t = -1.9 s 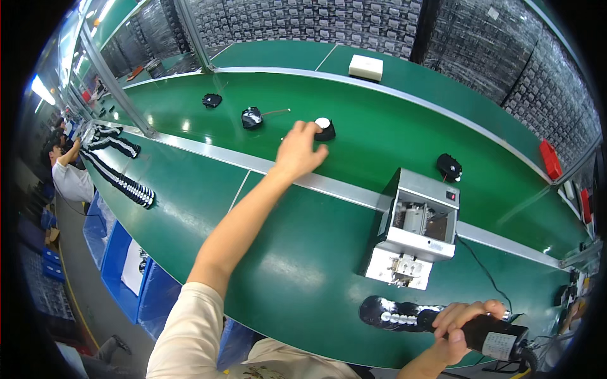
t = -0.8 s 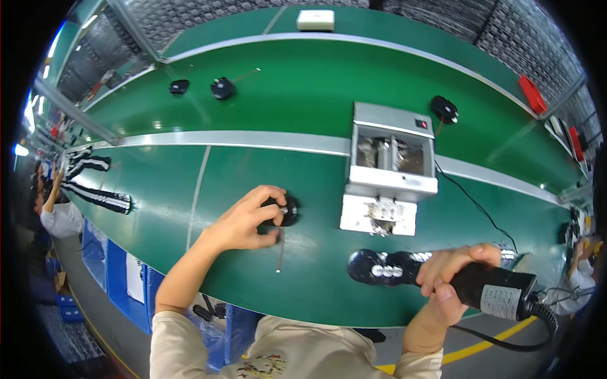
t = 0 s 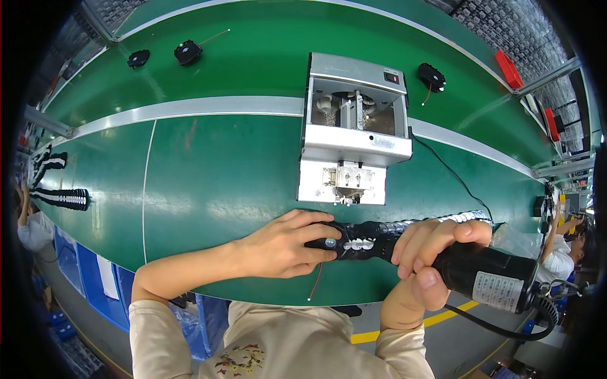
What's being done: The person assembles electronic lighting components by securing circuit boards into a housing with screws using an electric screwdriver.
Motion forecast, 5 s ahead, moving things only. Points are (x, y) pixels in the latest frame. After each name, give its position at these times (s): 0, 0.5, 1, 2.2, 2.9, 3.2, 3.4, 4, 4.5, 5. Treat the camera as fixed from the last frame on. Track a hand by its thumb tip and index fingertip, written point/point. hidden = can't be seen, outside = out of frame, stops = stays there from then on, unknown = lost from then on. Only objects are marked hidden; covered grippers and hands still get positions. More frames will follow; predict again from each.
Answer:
black electric screwdriver: (472, 272) (477, 248) (460, 180) (437, 258) (446, 253) (428, 277) (411, 288) (419, 293) (488, 257) (463, 238)
black lamp housing with red wire: (324, 239) (327, 241) (325, 242) (326, 241) (325, 241) (327, 241) (326, 241) (326, 243) (228, 168) (236, 48)
black lamp housing with red wire: (138, 59) (138, 59) (138, 59) (138, 59) (138, 59) (138, 59) (138, 59) (138, 59) (138, 59) (223, 44)
left hand: (314, 263)/(330, 256) (323, 263)/(324, 258) (321, 264)/(331, 259) (320, 263)/(333, 258) (319, 263)/(332, 258) (323, 264)/(333, 259) (323, 263)/(332, 259) (319, 266)/(333, 259) (223, 190)/(235, 162) (213, 55)/(232, 27)
right hand: (416, 271)/(467, 217) (448, 248)/(498, 182) (390, 172)/(428, 124) (381, 261)/(427, 217) (401, 249)/(453, 208) (385, 274)/(429, 244) (365, 283)/(408, 260) (383, 296)/(428, 266) (456, 255)/(495, 217) (419, 223)/(455, 189)

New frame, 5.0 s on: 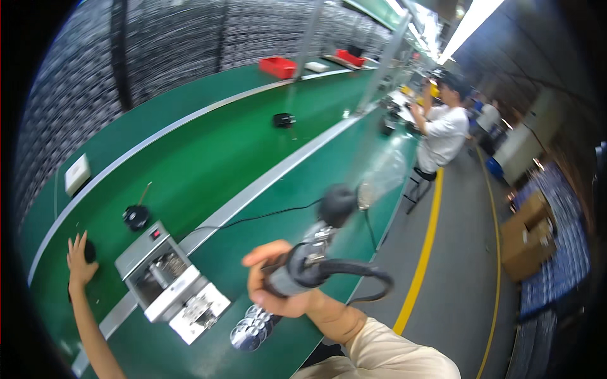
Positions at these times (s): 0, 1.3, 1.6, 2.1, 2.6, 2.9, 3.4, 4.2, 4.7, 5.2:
black electric screwdriver: (292, 272) (254, 308) (237, 323) (247, 309) (244, 311) (229, 316) (148, 339) (189, 348) (199, 359) (197, 337)
black lamp housing with red wire: (88, 251) outside (208, 365) (231, 339) (234, 339) (233, 341) (222, 350) (221, 350) (223, 349) (226, 350)
left hand: (89, 266)/(83, 235) outside/(158, 368) (240, 368)/(234, 361) (261, 353)/(264, 340) (263, 352)/(267, 343) (267, 346)/(265, 343) (257, 356)/(258, 348) stops
right hand: (253, 296)/(247, 259) (268, 300)/(268, 256) (258, 312)/(256, 271) (265, 311)/(259, 271) (266, 308)/(261, 264) (260, 303)/(253, 247) (191, 308)/(173, 259) (230, 344)/(221, 312) (238, 355)/(228, 333) (228, 326)/(216, 272)

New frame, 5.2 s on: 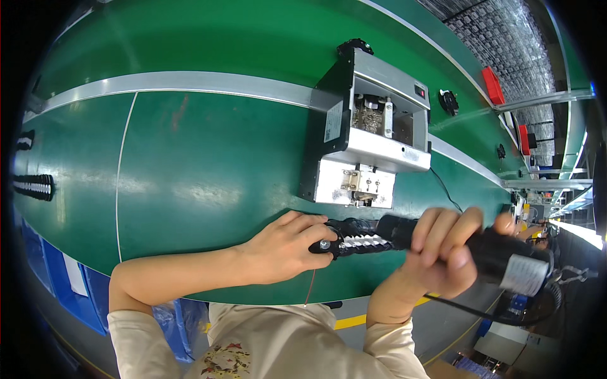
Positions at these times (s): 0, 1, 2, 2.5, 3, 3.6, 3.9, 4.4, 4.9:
black electric screwdriver: (479, 251) (432, 279) (485, 282) (494, 263) (474, 218) (490, 226) stops
black lamp housing with red wire: (324, 242) (328, 240) (317, 245) (300, 26) stops
left hand: (311, 262)/(327, 257) (310, 262)/(326, 259) (299, 269)/(320, 263) (201, 121)/(192, 81) (216, 119)/(220, 106) (227, 113)/(231, 103) (190, 109)/(194, 98) (181, 89)/(182, 86) (171, 101)/(170, 86)
right hand: (456, 252)/(505, 210) (403, 281)/(438, 254) (476, 294)/(509, 262) (469, 256)/(489, 224) (433, 195)/(464, 174) (221, 284)/(218, 238) (171, 259)/(163, 223) (154, 217)/(153, 209) (154, 230)/(161, 220)

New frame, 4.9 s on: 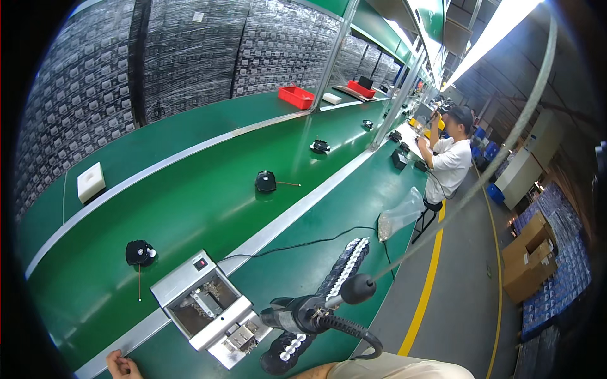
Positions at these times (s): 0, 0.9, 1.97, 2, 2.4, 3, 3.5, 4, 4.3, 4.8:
left hand: (125, 359)/(115, 350) (132, 371)/(128, 360) (132, 364)/(128, 353) (132, 363)/(128, 353) (131, 362)/(127, 351) (128, 358)/(123, 348) (127, 356)/(122, 347) (126, 353)/(122, 345) (129, 350)/(124, 342) (131, 356)/(126, 348)
right hand: outside outside outside outside outside outside outside outside outside (167, 367)/(167, 361)

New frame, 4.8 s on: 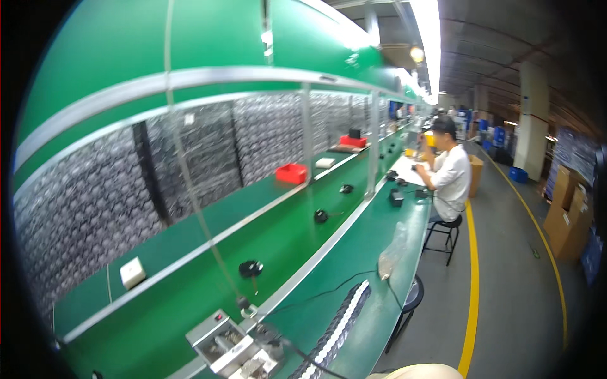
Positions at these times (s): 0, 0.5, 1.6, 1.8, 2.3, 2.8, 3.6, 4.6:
black electric screwdriver: (267, 341) (267, 341) (267, 341) (267, 341) (267, 341) (267, 341) (267, 341) (284, 349)
black lamp housing with red wire: (97, 374) (97, 374) (97, 374) (101, 360) outside outside outside outside
left hand: outside outside outside/(115, 377) (119, 374)/(99, 366) outside outside outside outside
right hand: outside outside outside outside outside outside (314, 343)/(314, 314) (293, 350)/(274, 314)

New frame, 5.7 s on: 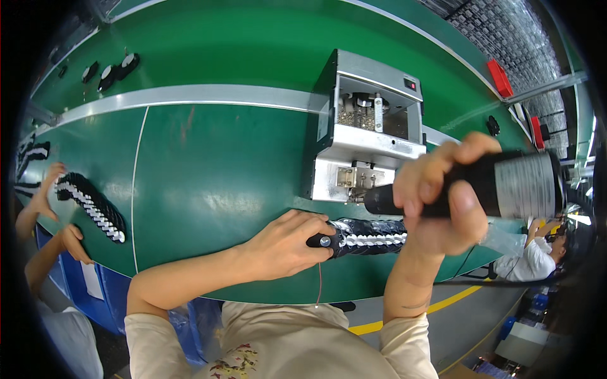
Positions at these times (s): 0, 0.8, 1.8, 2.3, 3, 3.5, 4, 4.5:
black electric screwdriver: (474, 188) (432, 273) (473, 185) (436, 278) (405, 310) (490, 276) (477, 275) (474, 274)
black lamp housing with red wire: (325, 240) (328, 238) (326, 240) (325, 240) (325, 243) (269, 241) (292, 22) (292, 22)
black lamp housing with red wire: (128, 65) (128, 65) (128, 65) (128, 65) (128, 65) (128, 65) (226, 47) (181, 95)
left hand: (320, 260)/(327, 255) (321, 261)/(331, 255) (319, 260)/(329, 254) (321, 260)/(331, 254) (316, 262)/(331, 256) (263, 240)/(290, 221) (236, 69)/(222, 42) (192, 119)/(176, 93)
right hand: (468, 199)/(464, 145) (373, 282)/(407, 239) (454, 190)/(463, 137) (414, 297)/(444, 254) (357, 318)/(385, 288) (483, 301)/(525, 248) (440, 293)/(480, 240) (442, 293)/(473, 238)

